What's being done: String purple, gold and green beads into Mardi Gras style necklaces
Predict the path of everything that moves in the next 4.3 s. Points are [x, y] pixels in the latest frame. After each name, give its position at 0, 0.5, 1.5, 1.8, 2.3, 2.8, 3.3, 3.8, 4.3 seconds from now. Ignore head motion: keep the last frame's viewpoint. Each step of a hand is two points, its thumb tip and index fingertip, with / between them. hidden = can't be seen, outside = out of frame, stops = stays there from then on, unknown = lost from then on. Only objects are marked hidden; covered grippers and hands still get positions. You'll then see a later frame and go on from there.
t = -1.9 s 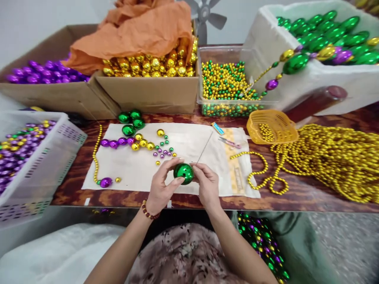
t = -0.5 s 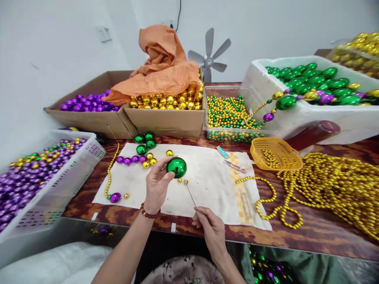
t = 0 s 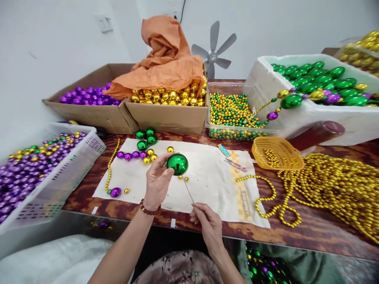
large green oval bead: [177, 164] [177, 165] [184, 178] [183, 177] [182, 178] [180, 176] [175, 169] [183, 183] [175, 179]
long threaded needle: [189, 192] [188, 191] [190, 197] [186, 197] [185, 198] [184, 197] [182, 196] [186, 203] [181, 201]
left hand: [173, 168]/[171, 154] [172, 168]/[171, 155] [180, 186]/[178, 167] [179, 185]/[177, 166] [178, 189]/[173, 167] [176, 183]/[171, 164] [171, 172]/[167, 157] [181, 194]/[177, 172] [173, 187]/[167, 167]
right hand: [196, 208]/[191, 207] [194, 208]/[190, 208] [193, 206]/[187, 207] [188, 207]/[182, 201] [187, 207]/[181, 206] [187, 209]/[181, 209] [188, 216]/[183, 214] [188, 210]/[183, 208] [186, 215]/[181, 213]

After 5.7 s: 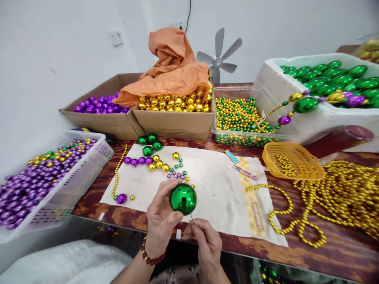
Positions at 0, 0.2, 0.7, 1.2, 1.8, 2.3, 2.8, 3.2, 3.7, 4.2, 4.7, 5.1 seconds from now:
large green oval bead: [183, 199] [183, 198] [174, 182] [173, 177] [181, 193] [181, 193] [158, 153] [167, 154] stops
large green oval bead: [157, 146] [157, 146] [157, 146] [157, 146] [157, 146] [157, 146] [157, 146] [158, 143] [158, 141] [188, 185] [220, 214] [219, 213]
long threaded needle: [192, 219] [190, 218] [185, 208] [183, 204] [189, 211] [189, 212] [192, 201] [200, 196] [201, 195] [213, 182] [224, 174] [235, 182]
left hand: [180, 211]/[174, 184] [177, 212]/[174, 182] [163, 183]/[169, 169] [168, 180]/[168, 165] [176, 203]/[175, 179] [180, 202]/[174, 179] [164, 156]/[157, 148] [170, 153]/[168, 148] [164, 138]/[156, 144] [183, 184]/[187, 175] [217, 218]/[212, 200] [215, 217]/[208, 196]
right hand: [194, 226]/[187, 226] [193, 227]/[186, 226] [191, 229]/[185, 226] [189, 228]/[184, 227] [191, 219]/[186, 219] [192, 222]/[187, 220] [200, 218]/[195, 219] [206, 216]/[202, 214] [206, 215]/[202, 214] [214, 202]/[210, 203] [215, 193]/[215, 192] [223, 196]/[222, 196]

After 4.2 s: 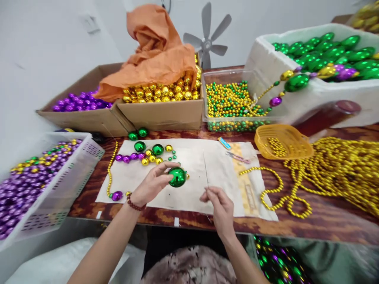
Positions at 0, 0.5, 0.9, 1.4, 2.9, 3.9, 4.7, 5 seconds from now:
large green oval bead: [176, 177] [212, 204] [212, 203] [193, 194] [171, 193] [187, 197] [203, 191] [201, 192]
long threaded needle: [206, 171] [216, 162] [227, 169] [207, 180] [187, 200] [188, 174] [197, 178] [196, 179]
left hand: [174, 176]/[178, 167] [210, 206]/[203, 189] [208, 205]/[200, 185] [188, 194]/[186, 178] [170, 189]/[171, 169] [186, 199]/[181, 177] [178, 174]/[180, 172] [182, 176]/[183, 174]
right hand: [208, 190]/[204, 191] [208, 182]/[208, 180] [215, 184]/[215, 183] [208, 203]/[205, 201] [191, 213]/[186, 213] [191, 209]/[187, 211] [205, 203]/[203, 206] [204, 204]/[202, 208]

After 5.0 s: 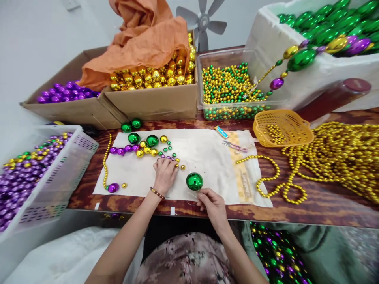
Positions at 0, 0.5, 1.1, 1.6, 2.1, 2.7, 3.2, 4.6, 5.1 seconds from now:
large green oval bead: [194, 181] [195, 182] [187, 187] [184, 189] [183, 189] [183, 184] [179, 198] [133, 178] [126, 178]
long threaded needle: [191, 169] [191, 169] [176, 173] [175, 175] [176, 175] [189, 171] [211, 177] [266, 170] [268, 167]
small light purple bead: hidden hidden [165, 161] [163, 162] [163, 163] [185, 173] hidden hidden hidden
left hand: [177, 167]/[178, 164] [172, 161]/[173, 160] [163, 159]/[167, 159] [163, 160]/[166, 159] [163, 159]/[165, 162] [186, 166]/[188, 167] [201, 185]/[201, 188] [143, 179]/[144, 179] [139, 183]/[140, 181]
right hand: [199, 193]/[197, 196] [198, 193]/[197, 198] [194, 198]/[194, 204] [194, 200]/[194, 207] [193, 199]/[193, 206] [187, 193]/[187, 196] [215, 171]/[216, 173] [248, 180]/[249, 182] unknown

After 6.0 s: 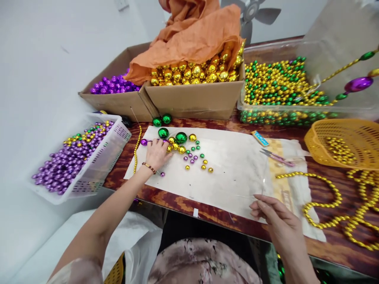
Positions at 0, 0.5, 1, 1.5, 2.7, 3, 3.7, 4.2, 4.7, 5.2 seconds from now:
long threaded needle: [264, 181] [216, 184] [209, 186] [205, 185] [210, 190] [207, 165] [221, 169] [234, 171] [212, 174] [209, 175]
medium gold oval bead: [169, 149] [186, 157] [200, 161] [199, 161] [207, 175] [211, 175] [225, 183] [236, 186] [222, 193] [216, 189]
left hand: [172, 152]/[168, 147] [187, 160]/[185, 149] [201, 164]/[198, 153] [198, 162]/[197, 152] [203, 178]/[202, 164] [210, 179]/[208, 165] [200, 157]/[203, 157] [208, 151]/[210, 149] [206, 157]/[207, 154] [208, 163]/[206, 152]
right hand: [259, 201]/[255, 197] [224, 205]/[217, 202] [218, 210]/[211, 206] [214, 208]/[207, 204] [213, 203]/[208, 198] [214, 195]/[208, 186] [227, 194]/[225, 196] [238, 197]/[234, 198] [229, 205]/[224, 208] [222, 199]/[217, 201]

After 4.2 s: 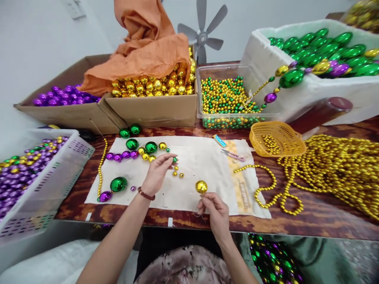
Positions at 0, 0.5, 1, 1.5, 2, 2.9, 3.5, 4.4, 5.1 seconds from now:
long threaded needle: [199, 174] [180, 180] [178, 181] [180, 173] [199, 172] [190, 176] [198, 173] [203, 161] [185, 180]
medium gold oval bead: [201, 187] [190, 196] [185, 193] [189, 189] [200, 189] [195, 192] [200, 191] [202, 181] [191, 196]
small green bead: [175, 159] [171, 165] [171, 169] [185, 182] [199, 181] [193, 185] [200, 184] [202, 172] [189, 188]
medium purple oval bead: [134, 155] [134, 155] [134, 155] [134, 155] [135, 154] [138, 169] [156, 169] [188, 179] [172, 167]
left hand: [174, 159]/[177, 157] [170, 165]/[172, 162] [172, 171]/[171, 160] [158, 166]/[159, 161] [138, 157]/[133, 155] [136, 173]/[136, 162] [160, 172]/[158, 162] [191, 184]/[189, 171] [172, 173]/[171, 162]
right hand: [204, 197]/[202, 199] [196, 207]/[193, 211] [190, 203]/[188, 206] [192, 198]/[192, 199] [200, 197]/[201, 198] [197, 199]/[198, 202] [201, 198]/[202, 201] [202, 188]/[202, 189] [195, 202]/[193, 203]

